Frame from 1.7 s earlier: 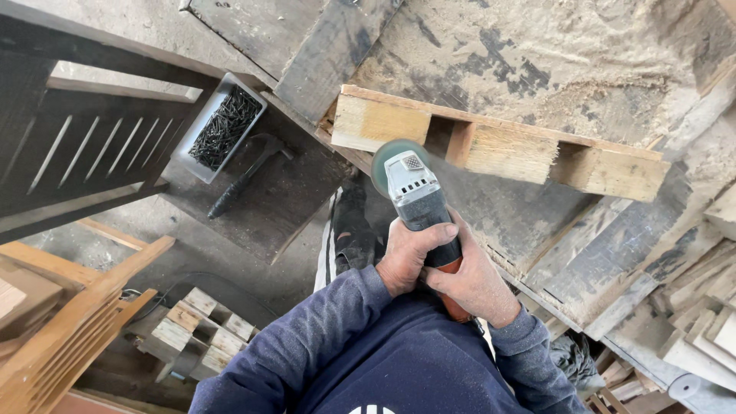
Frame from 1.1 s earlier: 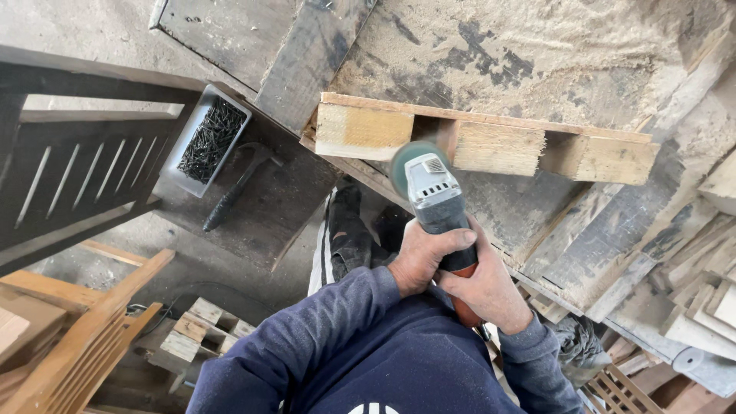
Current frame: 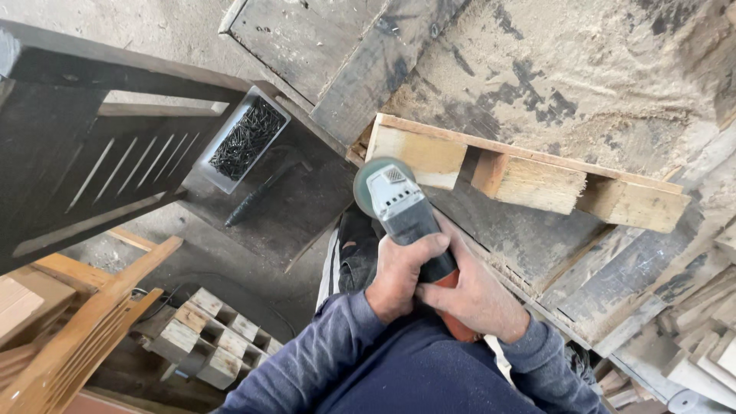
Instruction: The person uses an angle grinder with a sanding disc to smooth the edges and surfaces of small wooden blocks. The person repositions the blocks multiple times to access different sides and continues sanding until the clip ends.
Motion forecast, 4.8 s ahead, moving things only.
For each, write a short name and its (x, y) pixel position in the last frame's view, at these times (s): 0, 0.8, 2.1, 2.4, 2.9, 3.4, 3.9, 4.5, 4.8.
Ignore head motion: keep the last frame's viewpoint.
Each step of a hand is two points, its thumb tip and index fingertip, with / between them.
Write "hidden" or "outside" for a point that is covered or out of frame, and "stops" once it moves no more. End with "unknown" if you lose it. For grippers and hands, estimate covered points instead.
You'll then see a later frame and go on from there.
angle grinder with sanding disc: (415, 233) (413, 221) (425, 224) (438, 228) (447, 218) (452, 194) (467, 219) (476, 220) (479, 234)
left hand: (440, 237)/(440, 224) (436, 221)/(436, 209) (449, 224)/(449, 212) (462, 230)/(462, 220) (472, 220)/(471, 207) (479, 217)/(479, 206) (492, 229)/(489, 218) (505, 231)/(502, 221) (510, 238)/(506, 226)
right hand: (418, 290)/(431, 206) (415, 276)/(425, 197) (428, 278)/(439, 199) (439, 282)/(453, 204) (445, 269)/(464, 192) (451, 263)/(470, 188) (462, 277)/(482, 202) (471, 276)/(492, 207) (474, 283)/(496, 211)

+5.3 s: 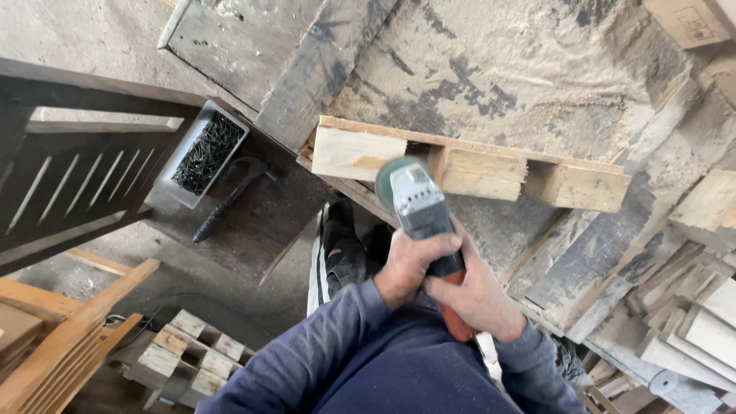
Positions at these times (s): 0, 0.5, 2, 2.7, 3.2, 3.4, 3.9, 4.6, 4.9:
angle grinder with sanding disc: (429, 230) (396, 223) (435, 236) (369, 220) (405, 210) (371, 196) (418, 212) (362, 216) (415, 235)
left hand: (452, 239)/(451, 227) (419, 239)/(421, 230) (459, 249)/(457, 235) (387, 228)/(393, 217) (426, 221)/(427, 208) (388, 202)/(394, 192) (439, 221)/(441, 211) (380, 225)/(387, 211) (436, 249)/(437, 234)
right hand: (426, 283)/(444, 212) (403, 286)/(418, 210) (432, 292)/(454, 221) (381, 278)/(392, 199) (402, 267)/(422, 193) (376, 253)/(394, 177) (417, 267)/(435, 197) (371, 274)/(386, 197) (411, 291)/(432, 220)

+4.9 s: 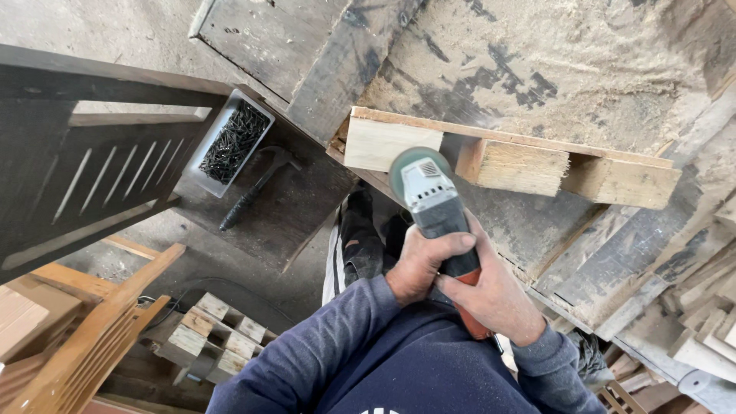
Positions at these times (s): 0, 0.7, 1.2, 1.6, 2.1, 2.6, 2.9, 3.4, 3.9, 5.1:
angle grinder with sanding disc: (443, 224) (393, 226) (461, 243) (441, 224) (429, 223) (524, 257) (525, 252) (522, 252) (559, 257) (510, 232)
left hand: (466, 239)/(466, 223) (415, 240)/(419, 227) (485, 260)/(482, 242) (463, 237)/(461, 223) (452, 238)/(452, 224) (553, 276)/(549, 259) (550, 272)/(543, 255) (548, 270)/(538, 253) (584, 276)/(576, 260) (535, 243)/(528, 229)
right hand: (437, 282)/(462, 209) (403, 286)/(421, 207) (453, 295)/(483, 228) (437, 281)/(463, 205) (431, 283)/(455, 205) (509, 303)/(547, 245) (510, 301)/(545, 242) (509, 302)/(540, 239) (546, 304)/(575, 250) (507, 280)/(528, 209)

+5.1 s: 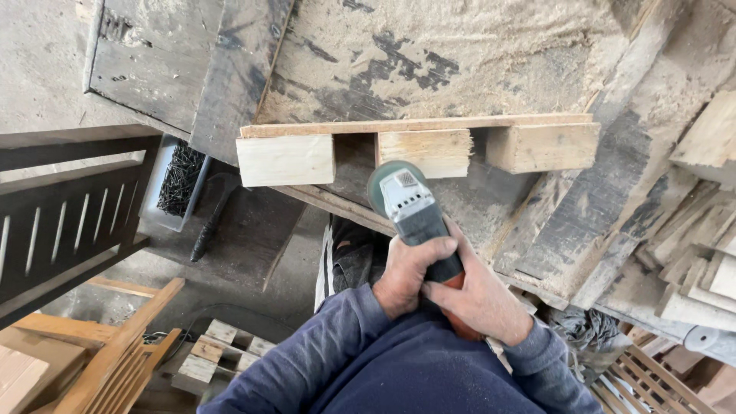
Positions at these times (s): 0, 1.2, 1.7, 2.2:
angle grinder with sanding disc: (422, 231) (433, 220) (457, 217) (468, 198)
left hand: (449, 238)/(448, 222) (459, 225)/(457, 212) (484, 229)/(482, 216) (494, 216)/(492, 206)
right hand: (420, 283)/(435, 203) (435, 273)/(450, 195) (455, 272)/(476, 199) (464, 256)/(484, 192)

